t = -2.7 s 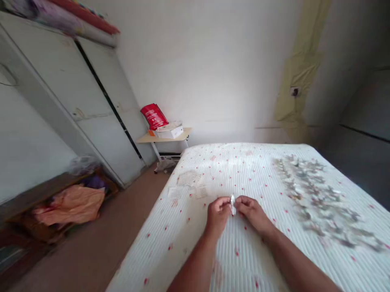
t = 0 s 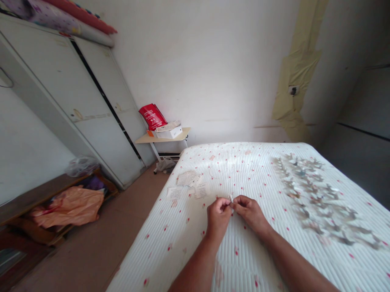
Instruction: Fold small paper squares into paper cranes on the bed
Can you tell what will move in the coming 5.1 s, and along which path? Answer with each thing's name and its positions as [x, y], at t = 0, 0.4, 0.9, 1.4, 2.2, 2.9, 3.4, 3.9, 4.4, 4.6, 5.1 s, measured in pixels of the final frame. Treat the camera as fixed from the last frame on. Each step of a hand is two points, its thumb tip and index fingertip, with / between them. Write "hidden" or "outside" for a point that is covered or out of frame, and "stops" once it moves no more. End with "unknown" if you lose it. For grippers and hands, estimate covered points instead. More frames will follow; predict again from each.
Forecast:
right hand: [232, 203]/[235, 209] [233, 202]/[236, 209] [234, 203]/[235, 206] [237, 206]/[237, 206] [238, 208]/[238, 209] [236, 212]/[238, 215] [235, 212]/[237, 215] [234, 210]/[236, 213] stops

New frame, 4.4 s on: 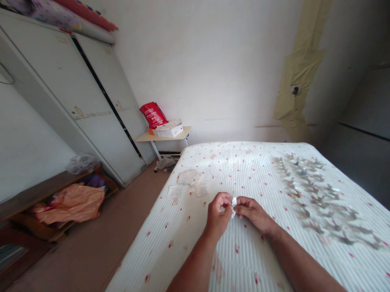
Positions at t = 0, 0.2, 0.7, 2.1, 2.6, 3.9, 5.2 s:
left hand: [231, 207]/[231, 200] [230, 207]/[229, 198] [232, 209]/[234, 207] [231, 208]/[230, 212] [231, 204]/[231, 208] [231, 208]/[232, 209] [231, 212]/[232, 214]
right hand: [234, 208]/[236, 212] [234, 208]/[235, 210] [233, 207]/[238, 212] [233, 207]/[236, 211] [233, 206]/[235, 212] [234, 205]/[237, 209] [245, 211]/[243, 215]

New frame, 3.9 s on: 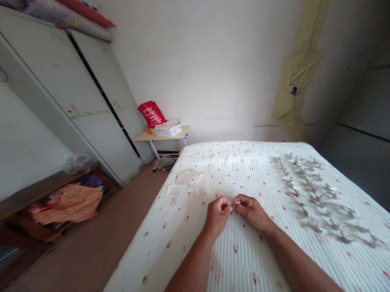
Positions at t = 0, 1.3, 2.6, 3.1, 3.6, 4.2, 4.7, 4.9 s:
small white partly folded paper crane: [233, 205] [235, 212] [237, 214] [236, 214] [236, 211] [232, 214] hidden hidden
left hand: [229, 208]/[230, 209] [230, 212]/[231, 214] [232, 219]/[235, 221] [232, 218]/[235, 221] [232, 220]/[235, 220] [226, 219]/[227, 223] [232, 211]/[228, 203] [231, 211]/[227, 203]
right hand: [233, 205]/[235, 209] [243, 210]/[241, 215] [247, 207]/[244, 202] [241, 212]/[241, 204] [242, 207]/[242, 201] [241, 209]/[241, 202] [239, 209]/[241, 202] [247, 207]/[243, 201]

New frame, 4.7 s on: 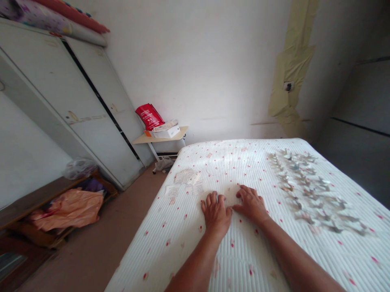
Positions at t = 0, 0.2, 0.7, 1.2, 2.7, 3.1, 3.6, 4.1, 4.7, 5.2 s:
left hand: [229, 208]/[225, 200] [229, 208]/[225, 200] [229, 208]/[225, 200] [228, 208]/[225, 200] [225, 205]/[227, 205] [226, 203]/[227, 205] [227, 202]/[225, 203] [221, 200]/[220, 197] [222, 202]/[224, 198] [225, 206]/[227, 197]
right hand: [237, 206]/[238, 199] [244, 204]/[240, 198] [240, 208]/[238, 199] [245, 208]/[235, 204] [231, 204]/[232, 208] [230, 203]/[231, 208] [229, 202]/[230, 206] [229, 205]/[228, 206] [228, 206]/[227, 205] [230, 205]/[224, 205]

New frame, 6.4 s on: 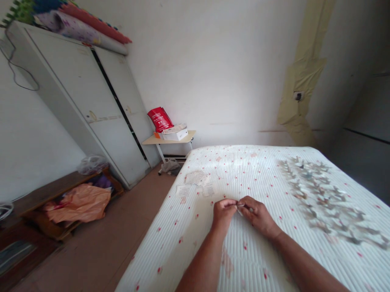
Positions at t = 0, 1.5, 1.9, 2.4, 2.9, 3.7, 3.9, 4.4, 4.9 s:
left hand: [236, 208]/[239, 204] [238, 217]/[240, 200] [236, 214]/[235, 193] [237, 209]/[230, 188] [233, 203]/[223, 186] [234, 203]/[219, 186] [235, 203]/[224, 188] [236, 205]/[236, 211] [237, 207]/[236, 212]

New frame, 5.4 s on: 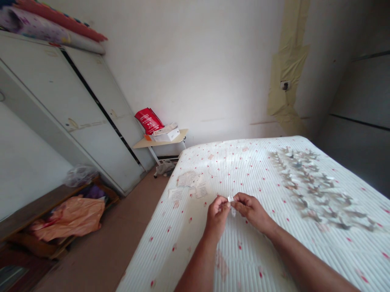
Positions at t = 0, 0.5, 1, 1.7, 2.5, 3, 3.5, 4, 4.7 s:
small white partly folded paper crane: [232, 204] [227, 198] [229, 204] [224, 201] [230, 205] [230, 205] [232, 203] [229, 200] [229, 199]
left hand: [229, 203]/[229, 209] [225, 200]/[227, 204] [227, 202]/[229, 205] [219, 199]/[220, 205] [225, 206]/[227, 211] [227, 209]/[228, 216] [232, 210]/[233, 214] [227, 203]/[230, 205] [228, 202]/[231, 203]
right hand: [232, 203]/[236, 208] [229, 203]/[233, 207] [234, 203]/[234, 209] [238, 204]/[229, 199] [232, 206]/[231, 210] [232, 209]/[235, 212] [233, 209]/[233, 207] [237, 200]/[236, 198] [235, 201]/[233, 194]

